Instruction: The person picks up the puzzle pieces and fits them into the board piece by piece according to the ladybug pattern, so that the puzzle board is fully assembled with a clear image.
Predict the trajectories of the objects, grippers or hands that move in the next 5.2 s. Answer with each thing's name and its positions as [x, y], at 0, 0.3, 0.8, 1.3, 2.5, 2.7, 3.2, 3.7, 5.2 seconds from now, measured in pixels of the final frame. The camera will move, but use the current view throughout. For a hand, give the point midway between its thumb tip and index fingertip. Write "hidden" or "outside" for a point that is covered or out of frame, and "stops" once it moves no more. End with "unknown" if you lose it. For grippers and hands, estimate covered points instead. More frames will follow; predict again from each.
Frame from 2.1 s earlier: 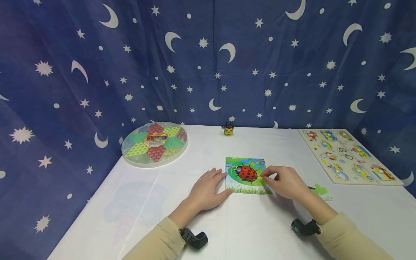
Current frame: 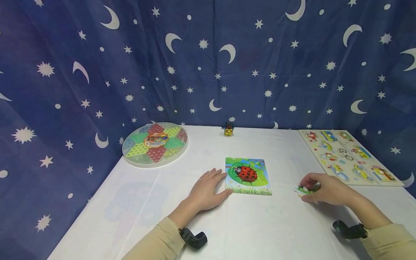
green jigsaw piece with ladybug legs and grass: [303, 190] [301, 189] [293, 187] [281, 184] [265, 184] [262, 184] [256, 183] [250, 183] [249, 185]
right hand: [300, 192] [297, 191] [290, 188] [277, 187] [264, 183] [261, 183] [255, 184] [250, 183] [251, 184]

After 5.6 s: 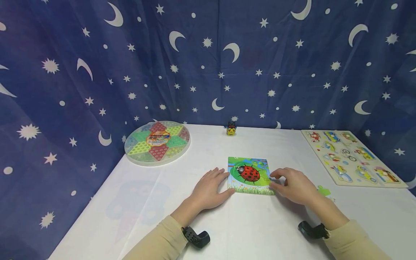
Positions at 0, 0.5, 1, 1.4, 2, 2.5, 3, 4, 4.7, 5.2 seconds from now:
light green corner jigsaw piece: [324, 191] [323, 191] [323, 191] [324, 192] [326, 193] [319, 191] [311, 190] [290, 187] [281, 182] [272, 182]
right hand: [269, 182] [293, 184] [309, 188] [317, 191] [319, 193] [311, 190] [302, 189] [283, 188] [274, 183] [266, 183]

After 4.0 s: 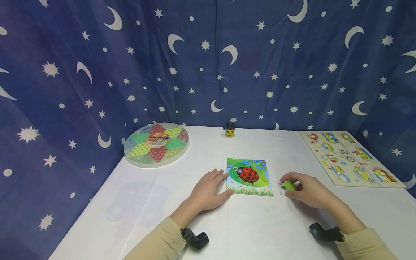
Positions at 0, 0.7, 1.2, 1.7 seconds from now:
light green corner jigsaw piece: [288, 187] [278, 183] [270, 182] [264, 183]
right hand: [282, 188] [272, 184] [265, 184] [259, 184]

